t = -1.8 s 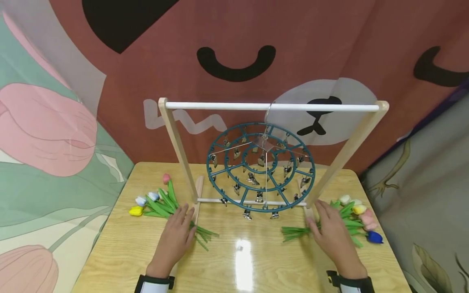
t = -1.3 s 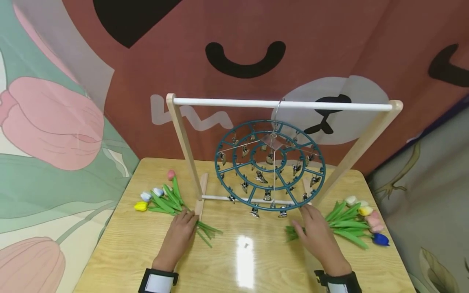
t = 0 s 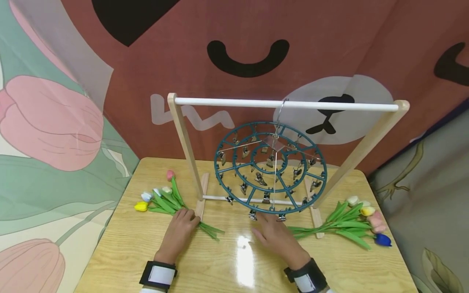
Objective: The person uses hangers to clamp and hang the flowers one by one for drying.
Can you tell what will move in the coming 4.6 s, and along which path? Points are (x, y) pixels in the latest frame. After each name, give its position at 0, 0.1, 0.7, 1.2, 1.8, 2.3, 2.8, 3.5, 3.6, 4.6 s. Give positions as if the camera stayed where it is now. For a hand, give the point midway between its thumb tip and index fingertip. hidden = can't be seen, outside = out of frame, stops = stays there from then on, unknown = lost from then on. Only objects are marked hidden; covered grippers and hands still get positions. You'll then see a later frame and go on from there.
cream white tulip: (182, 208) (182, 207) (190, 209) (199, 213) (205, 216) (203, 217) (211, 214) (208, 211) (208, 210) (211, 204)
left hand: (198, 222) (200, 222) (214, 219) (217, 215) (211, 213) (211, 216) (214, 214) (222, 215) (219, 214) (220, 210)
right hand: (256, 223) (250, 224) (231, 231) (235, 227) (242, 230) (233, 231) (230, 228) (230, 222) (230, 216) (226, 195)

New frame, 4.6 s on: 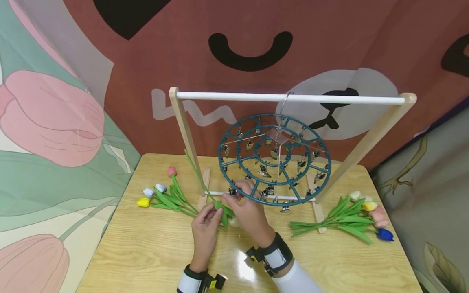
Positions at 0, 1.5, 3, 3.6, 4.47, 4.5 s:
cream white tulip: (213, 201) (218, 194) (220, 192) (219, 190) (225, 179) (225, 179)
left hand: (222, 207) (227, 200) (226, 197) (225, 197) (206, 214) (205, 215)
right hand: (228, 192) (230, 192) (251, 204) (274, 204) (295, 206) (295, 206)

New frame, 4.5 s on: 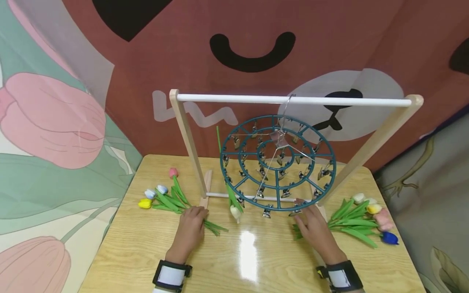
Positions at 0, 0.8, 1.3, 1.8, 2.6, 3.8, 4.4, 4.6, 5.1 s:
light blue tulip: (181, 206) (182, 206) (189, 207) (202, 215) (216, 220) (224, 216) (226, 213) (224, 212) (216, 208)
left hand: (207, 217) (208, 223) (228, 225) (244, 232) (233, 224) (226, 214) (235, 218) (232, 216) (224, 211)
right hand: (297, 209) (287, 222) (256, 232) (253, 237) (268, 238) (251, 234) (247, 228) (249, 219) (240, 200)

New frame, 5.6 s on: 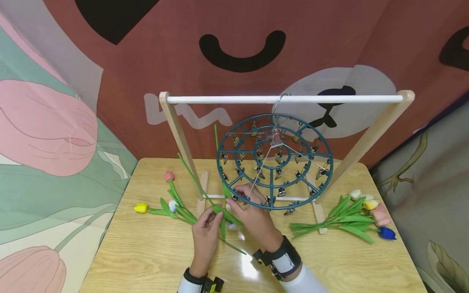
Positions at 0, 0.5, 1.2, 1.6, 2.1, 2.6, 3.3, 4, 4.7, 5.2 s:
light blue tulip: (215, 207) (218, 203) (219, 203) (220, 204) (219, 203) (219, 201) (218, 199) (231, 199) stops
light blue tulip: (193, 221) (193, 221) (193, 221) (193, 221) (193, 221) (193, 221) (193, 221) (193, 221) (198, 222) (215, 226)
left hand: (223, 210) (225, 205) (229, 206) (229, 206) (227, 205) (227, 205) (226, 203) (211, 216) (204, 227) (227, 230)
right hand: (231, 196) (234, 199) (233, 201) (233, 201) (233, 205) (265, 212) (314, 208) (325, 217) (313, 223) (281, 238)

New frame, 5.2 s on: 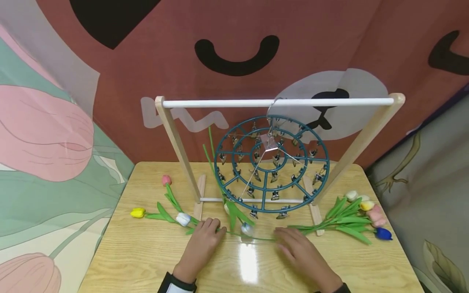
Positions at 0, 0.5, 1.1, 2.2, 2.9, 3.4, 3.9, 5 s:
light blue tulip: (211, 229) (225, 233) (237, 232) (232, 225) (241, 223) (241, 219) stops
left hand: (225, 233) (235, 236) (247, 232) (245, 227) (251, 229) (251, 224) stops
right hand: (278, 240) (285, 245) (282, 241) (261, 242) (273, 213) (267, 216) (263, 217) (262, 221)

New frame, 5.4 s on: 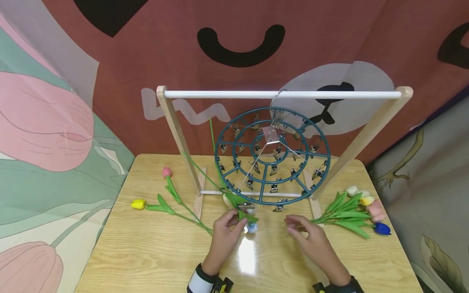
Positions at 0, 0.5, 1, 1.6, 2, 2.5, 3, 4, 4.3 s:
light blue tulip: (239, 212) (236, 209) (231, 205) (231, 199) stops
yellow tulip: (169, 211) (169, 211) (169, 211) (169, 211) (169, 211) (170, 210) (172, 219) (214, 230) (228, 234)
left hand: (249, 218) (246, 214) (240, 210) (210, 218) (191, 219) (193, 222) (198, 229) (240, 234) (238, 236)
right hand: (288, 222) (301, 222) (316, 220) (322, 221) (321, 222) (313, 227) (293, 230) (271, 243) (280, 241)

